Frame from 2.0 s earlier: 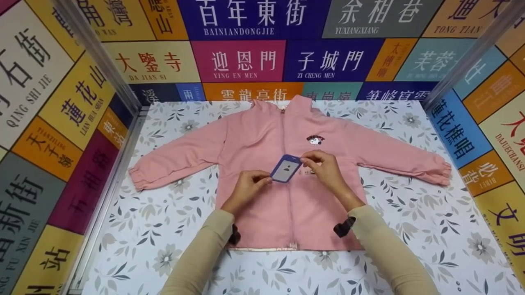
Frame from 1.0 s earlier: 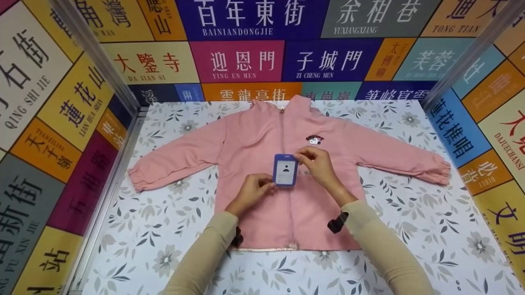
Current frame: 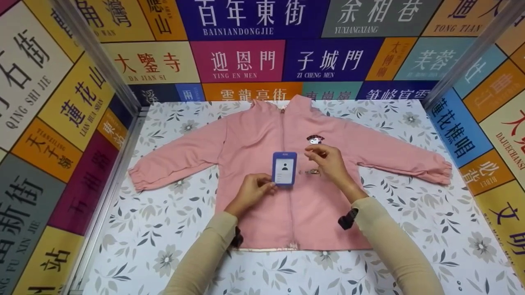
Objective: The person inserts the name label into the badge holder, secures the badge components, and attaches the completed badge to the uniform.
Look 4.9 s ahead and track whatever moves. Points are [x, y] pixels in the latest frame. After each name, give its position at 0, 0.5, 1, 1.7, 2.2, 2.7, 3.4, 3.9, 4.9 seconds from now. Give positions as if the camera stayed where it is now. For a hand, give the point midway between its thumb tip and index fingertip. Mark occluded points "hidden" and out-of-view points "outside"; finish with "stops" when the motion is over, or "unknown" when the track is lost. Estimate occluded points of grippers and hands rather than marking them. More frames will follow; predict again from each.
metal badge clip with clear strap: [311, 172] [311, 172] [311, 172] [311, 172] [311, 172] [311, 164] [309, 147] [307, 140] [295, 134]
right hand: [311, 147] [321, 155] [320, 165] [320, 167] [320, 168] [321, 161] [318, 145] [314, 134] [301, 126]

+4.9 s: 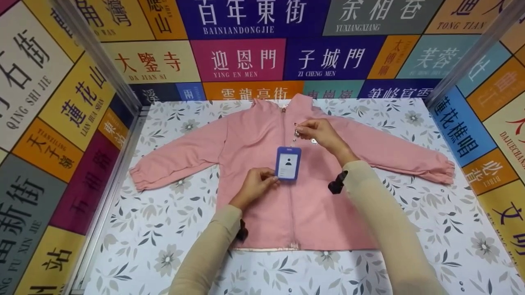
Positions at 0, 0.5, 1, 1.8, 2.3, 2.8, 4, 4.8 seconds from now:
blue badge holder with name card: [288, 164] [288, 164] [288, 163] [285, 161] [283, 163] [283, 163] [282, 172] [276, 174]
metal badge clip with clear strap: [295, 134] [293, 136] [291, 137] [288, 140] [286, 141] [286, 141] [281, 143] [275, 148]
left hand: [283, 175] [283, 173] [283, 172] [288, 154] [291, 148] [291, 146] [288, 147] [272, 150]
right hand: [302, 125] [297, 127] [295, 129] [292, 133] [291, 134] [290, 133] [287, 133] [279, 138]

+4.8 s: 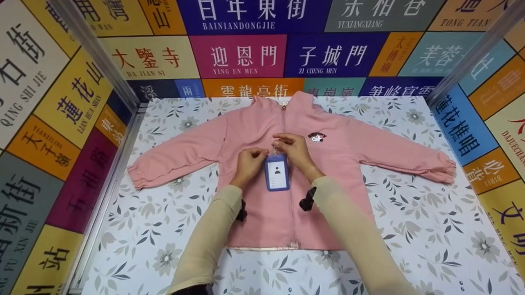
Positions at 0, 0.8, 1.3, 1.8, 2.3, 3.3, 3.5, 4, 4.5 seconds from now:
blue badge holder with name card: [276, 173] [274, 173] [269, 169] [269, 170] [268, 172] stops
metal badge clip with clear strap: [275, 146] [272, 148] [268, 143] [267, 145] [265, 147] [259, 152] stops
left hand: [272, 148] [251, 138] [253, 137] [254, 137] [255, 137] [254, 139] stops
right hand: [280, 136] [277, 137] [274, 134] [274, 134] [272, 136] [264, 140] stops

